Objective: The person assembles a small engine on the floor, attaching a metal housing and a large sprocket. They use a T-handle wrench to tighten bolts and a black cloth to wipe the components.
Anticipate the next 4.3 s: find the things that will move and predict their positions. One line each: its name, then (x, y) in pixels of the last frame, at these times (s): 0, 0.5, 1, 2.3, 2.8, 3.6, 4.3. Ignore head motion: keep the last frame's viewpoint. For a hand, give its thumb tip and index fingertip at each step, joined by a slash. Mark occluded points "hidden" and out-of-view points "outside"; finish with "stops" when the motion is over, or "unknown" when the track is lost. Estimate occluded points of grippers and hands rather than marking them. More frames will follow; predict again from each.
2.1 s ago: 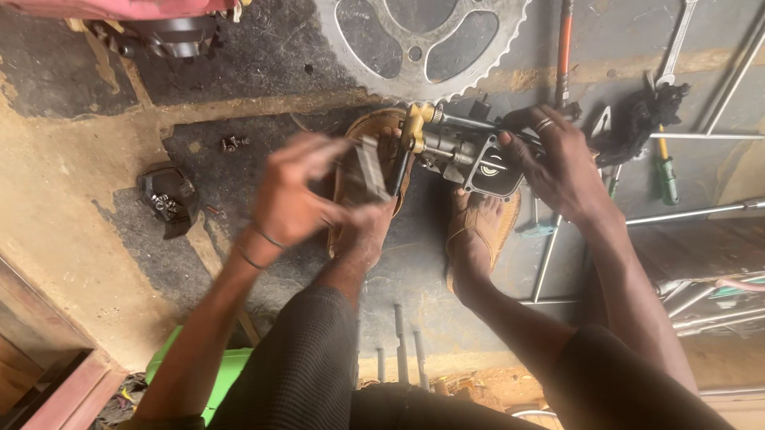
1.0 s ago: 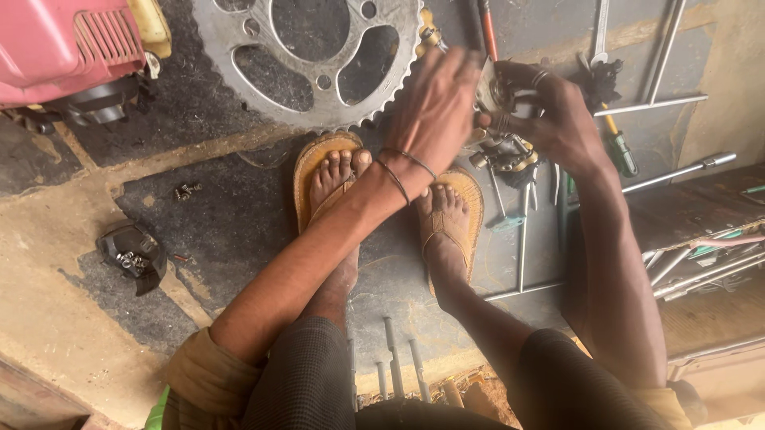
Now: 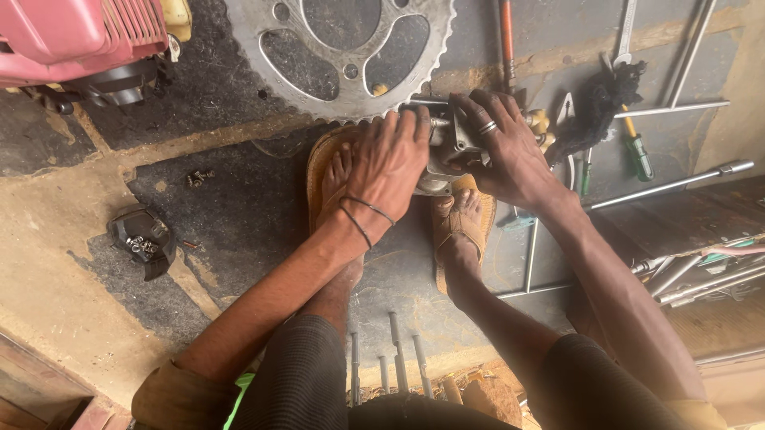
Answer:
square metal housing cover: (470, 135) (457, 161) (454, 161) (461, 164) (461, 163) (465, 163) (458, 167)
left hand: (401, 142)/(413, 107) (397, 173)/(403, 155) (395, 182)/(399, 165) (448, 159)/(423, 125) (443, 160)/(417, 124) (450, 159)/(427, 122) (446, 157)/(431, 126)
right hand: (455, 168)/(456, 93) (459, 202)/(453, 121) (445, 185)/(436, 129) (467, 182)/(472, 105) (475, 167)/(471, 112) (472, 123)/(472, 83) (472, 93)/(471, 58)

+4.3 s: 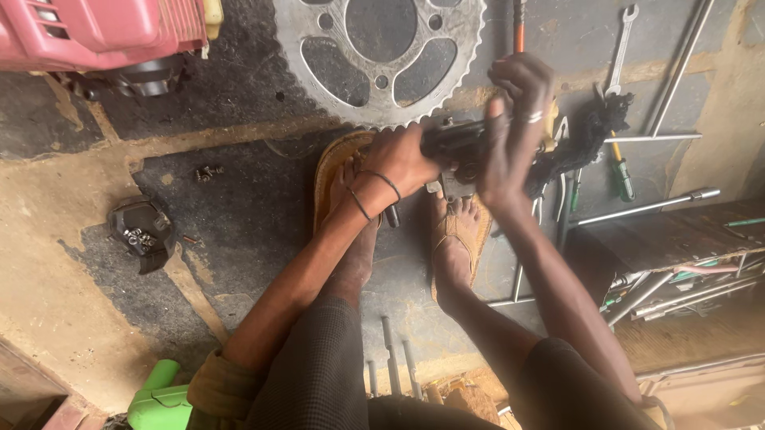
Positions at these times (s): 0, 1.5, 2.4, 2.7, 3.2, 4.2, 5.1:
metal pump assembly with brass fittings and black hose: (460, 148) (449, 134) (452, 147) stops
square metal housing cover: (464, 171) (459, 142) (461, 162) (458, 160) (456, 159) (461, 162) (452, 160)
left hand: (454, 161)/(440, 131) (417, 143)/(457, 150) (372, 134)/(397, 137) (400, 157)/(409, 156) (413, 184)/(404, 167) (391, 185)/(403, 158) (389, 186)/(403, 160)
right hand: (497, 100)/(494, 69) (441, 190)/(442, 162) (501, 140)/(496, 126) (491, 139)/(480, 124) (494, 139)/(471, 123) (487, 130)/(494, 129) (479, 137)/(460, 123)

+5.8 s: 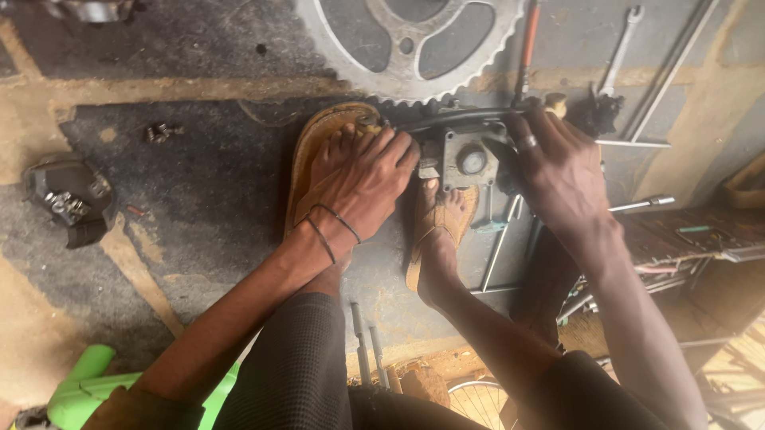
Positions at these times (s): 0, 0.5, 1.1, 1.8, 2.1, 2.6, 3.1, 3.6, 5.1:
metal pump assembly with brass fittings and black hose: (470, 143) (467, 146) (471, 146) (464, 146) (461, 141) (460, 140) (468, 87) (468, 87) (477, 126)
square metal housing cover: (471, 159) (469, 160) (473, 160) (469, 159) (466, 154) (466, 153) (469, 71) (469, 71) (481, 140)
left hand: (388, 176)/(409, 146) (389, 177)/(409, 150) (394, 175)/(414, 149) (391, 167)/(408, 143) (395, 172)/(407, 141) (393, 109)/(420, 126) (414, 126)/(432, 128) (398, 126)/(431, 131) (406, 126)/(404, 115)
right hand: (494, 135)/(492, 116) (501, 133)/(497, 112) (515, 125)/(509, 112) (503, 123)/(503, 120) (489, 117)/(503, 136) (485, 121)/(505, 124) (419, 170)/(425, 136) (416, 169)/(418, 151) (537, 103)/(539, 99)

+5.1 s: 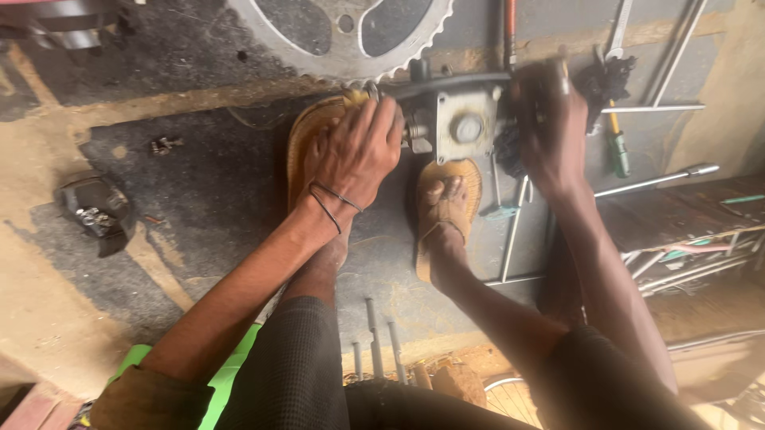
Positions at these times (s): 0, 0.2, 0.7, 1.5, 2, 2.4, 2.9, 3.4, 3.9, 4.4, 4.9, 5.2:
metal pump assembly with brass fittings and black hose: (460, 113) (460, 119) (450, 125) (435, 134) (439, 134) (438, 148) (434, 147) (434, 133) (429, 138) (432, 138) (428, 132) (428, 129)
square metal housing cover: (465, 127) (460, 133) (449, 134) (433, 143) (436, 149) (441, 163) (433, 162) (434, 146) (429, 151) (431, 152) (427, 145) (429, 142)
left hand: (391, 121)/(387, 111) (378, 134)/(390, 117) (379, 138)/(401, 116) (361, 164)/(382, 134) (357, 150)/(373, 131) (363, 157)/(376, 141) (357, 154)/(366, 137) (350, 149)/(364, 127) stops
right hand: (517, 82)/(518, 78) (559, 153)/(561, 148) (584, 302)/(579, 296) (706, 360)/(738, 343) (463, 198)/(464, 180) (460, 204)/(450, 184) (454, 190)/(461, 202) (455, 171)/(454, 175) (450, 182)/(459, 171) (465, 185)/(456, 176) (467, 190)/(454, 162) (466, 185)/(455, 160)

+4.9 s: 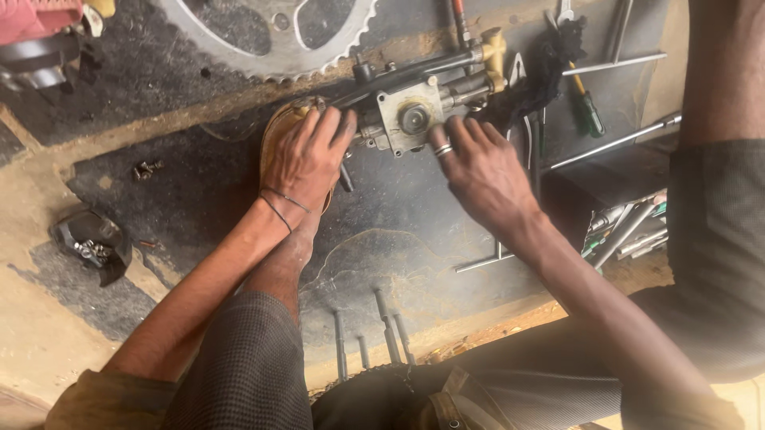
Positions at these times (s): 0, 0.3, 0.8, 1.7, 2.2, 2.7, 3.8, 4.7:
left hand: (334, 136)/(348, 110) (334, 136)/(347, 111) (332, 139)/(346, 110) (333, 141)/(348, 112) (334, 140)/(347, 113) (331, 141)/(345, 114) (329, 164)/(343, 117) (354, 169)/(341, 123)
right hand: (460, 155)/(442, 128) (460, 151)/(443, 128) (466, 142)/(451, 118) (454, 142)/(447, 126) (440, 140)/(453, 135) (443, 143)/(452, 131) (448, 152)/(449, 128) (448, 150)/(447, 127)

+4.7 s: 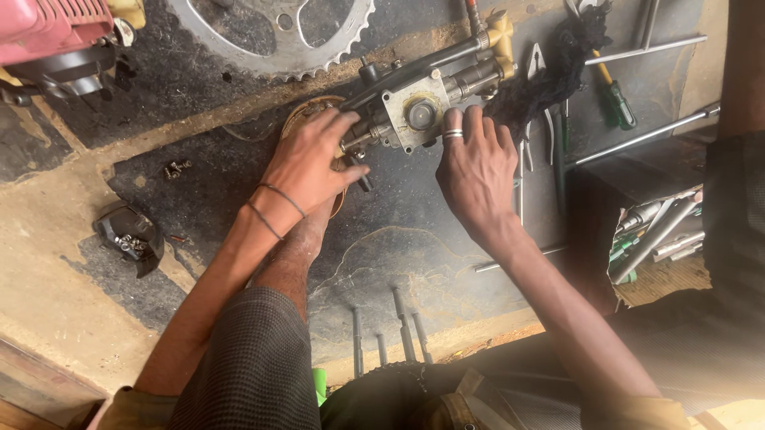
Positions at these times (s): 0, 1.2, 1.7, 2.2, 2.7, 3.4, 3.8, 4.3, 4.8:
left hand: (364, 166)/(352, 121) (383, 152)/(377, 133) (380, 124)/(388, 110) (381, 104)/(385, 91) (391, 118)/(388, 88) (378, 111)/(382, 91) (384, 111)/(385, 97) (388, 108)/(385, 99) (396, 110)/(386, 100)
right hand: (459, 147)/(457, 122) (432, 160)/(428, 145) (411, 165)/(408, 151) (400, 157)/(412, 149) (423, 173)/(409, 152) (414, 172)/(399, 147) (422, 170)/(398, 142) (414, 166)/(400, 139) (411, 165)/(408, 143)

